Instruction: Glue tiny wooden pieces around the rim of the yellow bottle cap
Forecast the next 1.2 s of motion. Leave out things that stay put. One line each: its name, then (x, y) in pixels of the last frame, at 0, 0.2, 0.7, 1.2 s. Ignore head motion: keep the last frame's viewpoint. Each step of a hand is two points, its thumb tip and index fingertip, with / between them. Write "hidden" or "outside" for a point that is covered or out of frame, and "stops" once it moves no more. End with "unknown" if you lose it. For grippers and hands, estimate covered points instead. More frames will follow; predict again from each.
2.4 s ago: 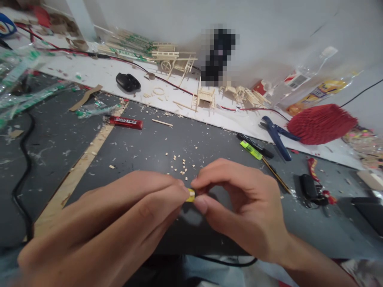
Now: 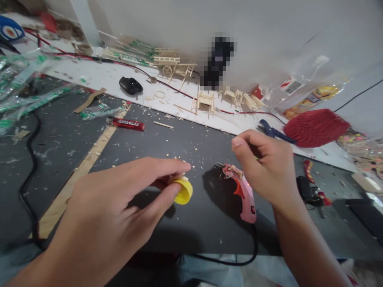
pink hot glue gun: (242, 190) (242, 190) (242, 190) (247, 185)
left hand: (173, 177)/(185, 170) (178, 182)/(191, 182) (178, 179)/(188, 177) (187, 183)/(187, 181)
right hand: (231, 141)/(234, 155) (228, 144)/(221, 134) (243, 144)/(239, 139) (246, 192)/(246, 204)

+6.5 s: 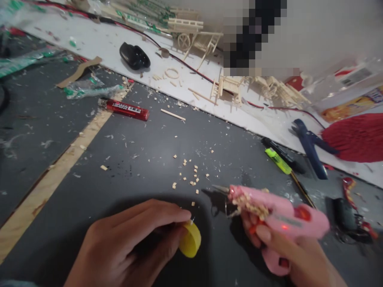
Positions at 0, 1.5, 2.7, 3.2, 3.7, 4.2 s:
yellow bottle cap: (190, 239) (166, 277) hidden hidden (195, 252) (197, 251)
pink hot glue gun: (278, 221) (272, 233) stops
left hand: (170, 223)/(186, 222) (142, 256)/(159, 265) unknown
right hand: (256, 222)/(261, 246) (220, 223)/(215, 241) unknown

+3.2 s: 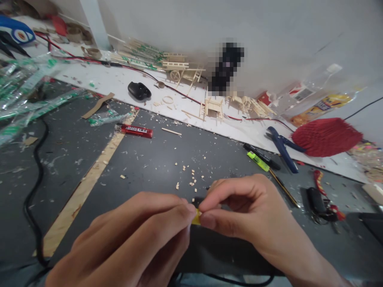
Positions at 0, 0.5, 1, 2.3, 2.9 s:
yellow bottle cap: hidden (196, 220) (198, 216) (192, 210) (197, 222)
tiny wooden piece: (199, 212) (198, 213) (200, 211) (194, 202) (192, 203)
right hand: (188, 240)/(199, 217) (183, 237)/(196, 218) (193, 213)/(203, 221) (197, 204)/(216, 209) (241, 208)/(248, 210)

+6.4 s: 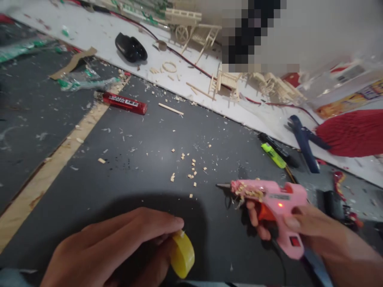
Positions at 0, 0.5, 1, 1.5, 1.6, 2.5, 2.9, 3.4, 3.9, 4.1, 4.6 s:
yellow bottle cap: hidden outside outside hidden hidden hidden hidden hidden hidden hidden (166, 224)
pink hot glue gun: (275, 206) (292, 263) stops
right hand: (270, 206)/(255, 216) (223, 155)/(217, 157) (178, 149)/(171, 154) unknown

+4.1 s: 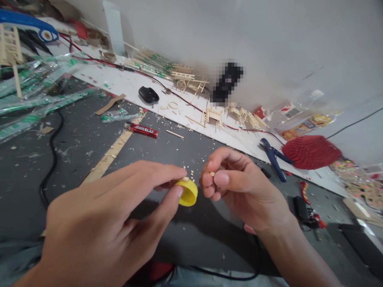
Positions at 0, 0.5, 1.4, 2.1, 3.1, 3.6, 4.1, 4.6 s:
yellow bottle cap: (187, 192) (187, 190) (186, 193) (186, 192) (185, 193) (185, 197) (185, 207) outside
tiny wooden piece: (212, 174) (197, 184) (190, 187) (189, 185) (188, 186) (188, 191) (186, 194) hidden
left hand: (168, 180)/(180, 179) (164, 192)/(180, 178) (152, 201)/(178, 188) (159, 198)/(182, 181) (158, 199)/(179, 186) (146, 219)/(176, 196) (175, 192)/(186, 179) outside/(280, 253)
right hand: (206, 178)/(216, 171) (188, 193)/(199, 182) (183, 199)/(192, 182) (187, 187)/(189, 189) (190, 186)/(188, 195) (191, 188)/(190, 206) (224, 178)/(252, 203) (304, 263)/(297, 262)

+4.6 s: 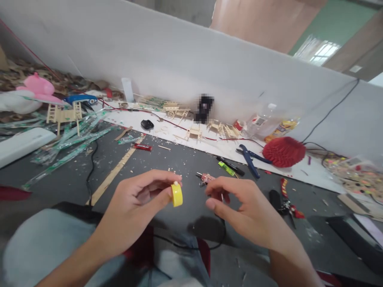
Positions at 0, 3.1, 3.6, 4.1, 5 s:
yellow bottle cap: (177, 195) (178, 213) hidden hidden (170, 162)
pink hot glue gun: (211, 182) (201, 220) (219, 205) (201, 179) (201, 179)
tiny wooden piece: hidden (180, 208) hidden hidden (172, 157)
left hand: (179, 185)/(180, 182) (174, 208)/(183, 203) unknown
right hand: (205, 196)/(206, 199) (188, 217)/(188, 207) (206, 206)/(203, 214) (204, 169)/(205, 174) (181, 157)/(182, 160)

